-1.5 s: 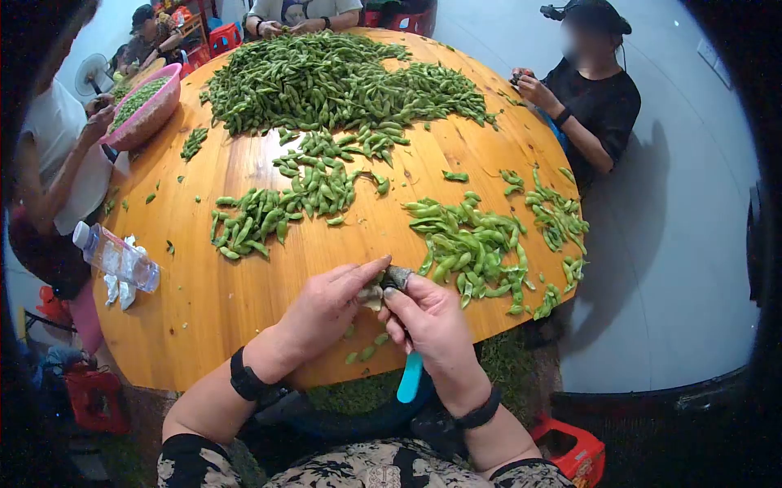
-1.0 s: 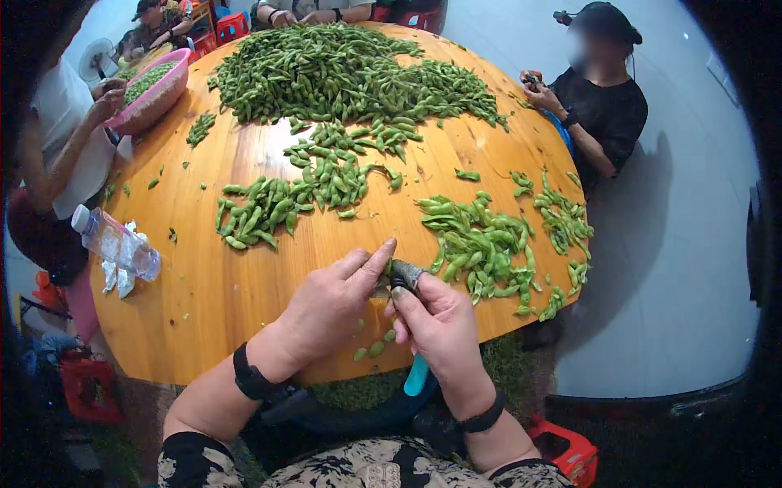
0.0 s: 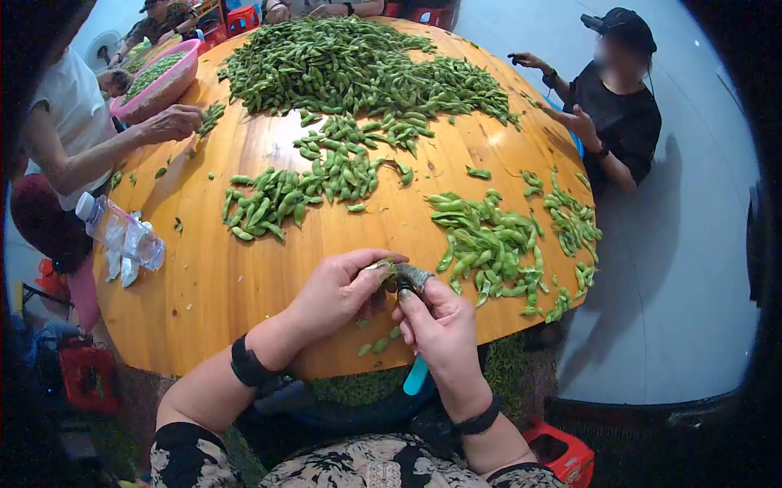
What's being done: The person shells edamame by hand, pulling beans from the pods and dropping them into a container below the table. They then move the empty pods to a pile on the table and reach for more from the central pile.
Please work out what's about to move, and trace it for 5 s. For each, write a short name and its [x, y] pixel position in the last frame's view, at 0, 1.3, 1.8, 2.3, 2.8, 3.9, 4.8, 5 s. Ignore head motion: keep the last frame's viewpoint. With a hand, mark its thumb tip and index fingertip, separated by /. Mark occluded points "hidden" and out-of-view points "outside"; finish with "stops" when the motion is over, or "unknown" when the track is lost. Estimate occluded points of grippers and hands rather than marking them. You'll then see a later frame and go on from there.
small knife with turquoise handle: [418, 348] [418, 351] [430, 330] [441, 309] [452, 288] [435, 340] [434, 347] [428, 356]
green edamame pod: [386, 268] [390, 273] [417, 319] [448, 310] [448, 310] hidden hidden hidden
green edamame pod: hidden hidden hidden hidden [338, 205] [399, 262] [401, 274] [401, 279]
left hand: [381, 272]/[400, 266] [383, 280]/[403, 266] [362, 334]/[374, 324] [340, 182]/[351, 172] [342, 208]/[339, 200] [385, 259]/[401, 251] [390, 287]/[403, 257] [392, 292]/[405, 264]
right hand: [402, 295]/[394, 280] [403, 295]/[394, 281] [446, 317]/[440, 300] [471, 288]/[473, 285] [444, 281]/[439, 267] [414, 286]/[407, 298] [414, 289]/[405, 273] [410, 293]/[399, 287]

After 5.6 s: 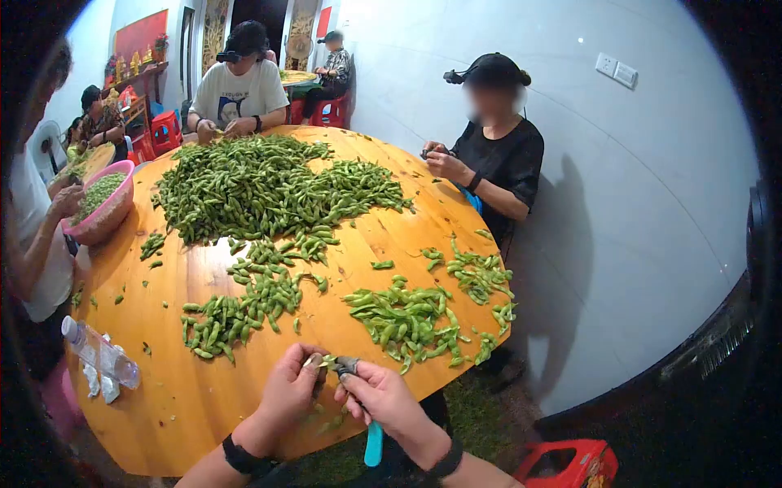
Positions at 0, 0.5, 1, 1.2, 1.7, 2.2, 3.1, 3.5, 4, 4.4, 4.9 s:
small knife with turquoise handle: [371, 422] [374, 433] [380, 430] [385, 430] [389, 426] [373, 412] [364, 411] [360, 410] [374, 408] [381, 410] [381, 409]
green edamame pod: [328, 362] [328, 374] [329, 371] [337, 378] [337, 383] [320, 360] [319, 353] [317, 348] [325, 351] [332, 356] [330, 360]
left hand: [318, 359]/[325, 359] [323, 364]/[332, 370] [321, 361]/[334, 366] [327, 376]/[339, 361] [323, 380]/[327, 378] [315, 352]/[325, 345] [312, 358]/[329, 351] [311, 355]/[324, 340] [315, 353]/[326, 336] [325, 360]/[328, 345] [328, 372]/[326, 348]
right hand: [344, 380]/[332, 376] [350, 390]/[338, 384] [350, 388]/[338, 383] [350, 391]/[335, 386] [356, 390]/[341, 385] [348, 375]/[338, 366] [334, 379]/[335, 378] [328, 367]/[328, 363] [339, 363]/[333, 360] [349, 365]/[341, 357] [347, 373]/[342, 361]

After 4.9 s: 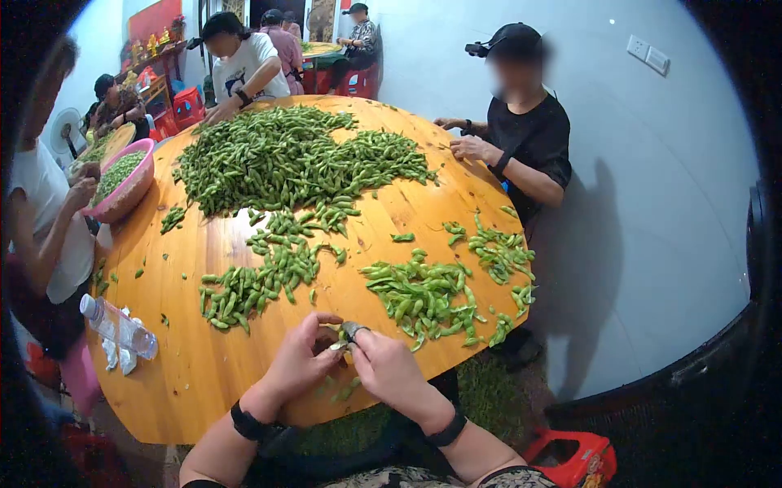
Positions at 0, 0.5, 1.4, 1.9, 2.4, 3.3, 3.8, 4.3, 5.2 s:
small knife with turquoise handle: [388, 387] [387, 386] [389, 404] [390, 391] [390, 394] [418, 366] [386, 380] [384, 385] [379, 389]
green edamame pod: hidden hidden hidden hidden hidden hidden [294, 320] [332, 337] [335, 336]
left hand: [339, 346]/[339, 322] [337, 336]/[339, 330] [341, 345]/[339, 339] [336, 335]/[345, 336] [327, 345]/[333, 334] [283, 344]/[280, 332] [282, 328]/[292, 310] [325, 352]/[335, 317] [329, 347]/[340, 322]
right hand: [357, 348]/[353, 336] [354, 344]/[341, 348] [359, 360]/[354, 357] [358, 356]/[346, 351] [360, 352]/[351, 346] [398, 322]/[389, 320] [352, 338]/[341, 335] [347, 347]/[341, 352] [349, 343]/[346, 350]

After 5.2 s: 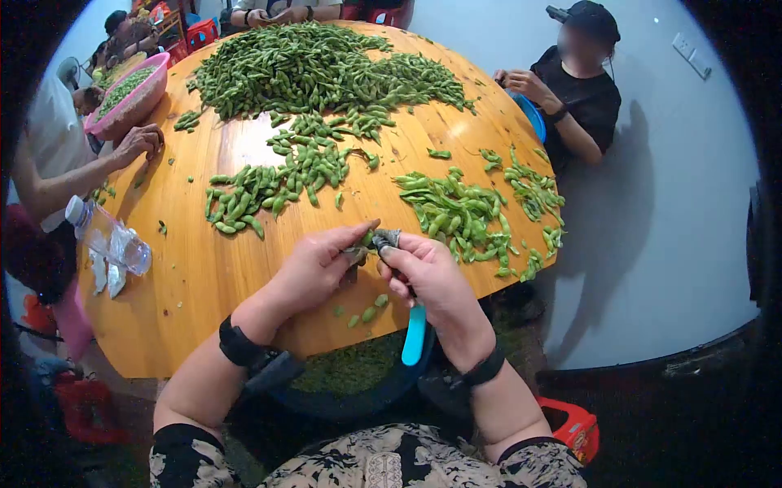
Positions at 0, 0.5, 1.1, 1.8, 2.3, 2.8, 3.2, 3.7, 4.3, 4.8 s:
small knife with turquoise handle: [415, 307] [398, 311] [405, 298] [401, 297] [394, 310] [397, 308] [396, 305] [443, 289] [393, 286] [390, 291]
green edamame pod: [368, 240] [360, 239] [359, 225] [364, 222] [347, 230] [353, 228] [355, 233] hidden hidden hidden
left hand: [358, 255]/[374, 226] [350, 249]/[369, 215] [351, 239]/[370, 212] [350, 228]/[359, 224] [337, 234]/[352, 239] [344, 243]/[358, 245] [335, 237]/[352, 237] [284, 215]/[278, 200] [336, 214]/[343, 204] [338, 227]/[351, 213]
right hand: [386, 248]/[381, 257] [372, 247]/[362, 251] [378, 234]/[373, 235] [382, 231]/[372, 231] [366, 252]/[356, 240] [369, 245]/[360, 234] [374, 245]/[364, 234] [423, 230]/[415, 238] [364, 230]/[350, 231] [367, 230]/[355, 233]

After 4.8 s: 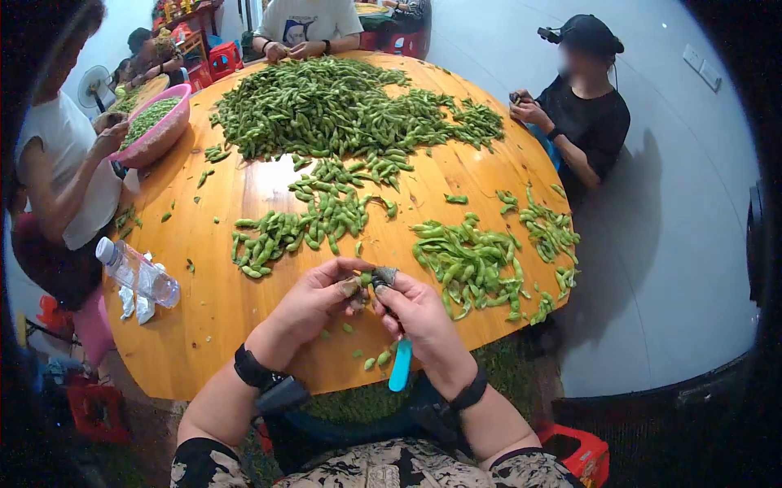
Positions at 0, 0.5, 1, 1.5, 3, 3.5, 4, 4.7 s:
small knife with turquoise handle: [402, 342] [411, 343] [396, 333] [470, 329] [454, 381] [443, 388] [437, 376] [437, 372]
green edamame pod: [365, 279] [367, 282] [344, 282] hidden hidden hidden hidden hidden
green edamame pod: hidden hidden hidden [339, 285] [404, 321] [401, 333] [392, 320] [382, 305]
left hand: [356, 282]/[368, 267] [350, 297]/[368, 263] [341, 286]/[353, 274] [317, 293]/[324, 283] [399, 334]/[399, 305] [392, 341]/[398, 314] [382, 322]/[391, 308] [376, 313]/[376, 303]
right hand: [383, 286]/[372, 288] [380, 297]/[372, 297] [363, 292]/[360, 293] [452, 281]/[446, 287] [424, 340]/[419, 348] [419, 344]/[412, 345] [413, 332]/[407, 333] [407, 328]/[398, 329]

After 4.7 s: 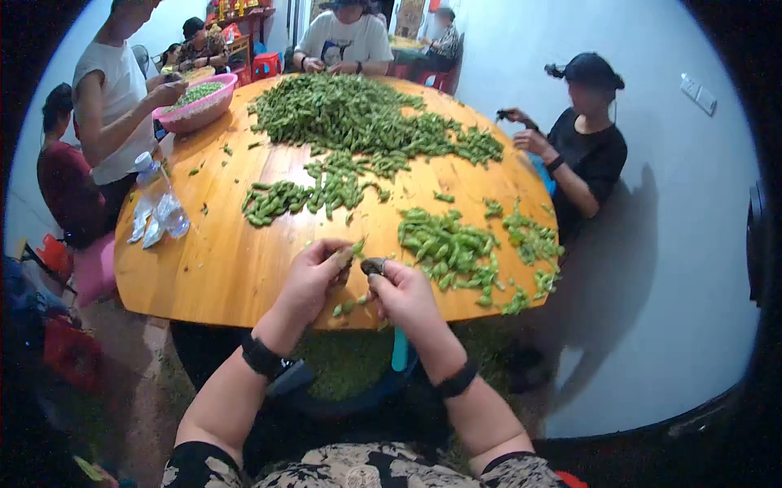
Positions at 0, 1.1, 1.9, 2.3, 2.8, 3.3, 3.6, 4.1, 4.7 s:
small knife with turquoise handle: [397, 327] [405, 331] [385, 330] [411, 306] [439, 317] [422, 278] [425, 281] [403, 336] [402, 328]
green edamame pod: [356, 249] [365, 275] [355, 268] [389, 245] hidden hidden hidden hidden hidden
left hand: [349, 252]/[352, 250] [362, 280]/[369, 257] [346, 262]/[357, 258] [338, 261]/[350, 254] [292, 241]/[297, 234] [343, 264]/[350, 267] [347, 296]/[358, 284] [352, 284]/[360, 277] [356, 273]/[367, 267]
right hand: [374, 275]/[366, 276] [376, 284]/[371, 291] [361, 278]/[352, 277] [405, 251]/[395, 249] [427, 269]/[423, 275] [411, 281]/[422, 275] [415, 279]/[422, 272] [379, 293]/[370, 292] [377, 282]/[365, 284]

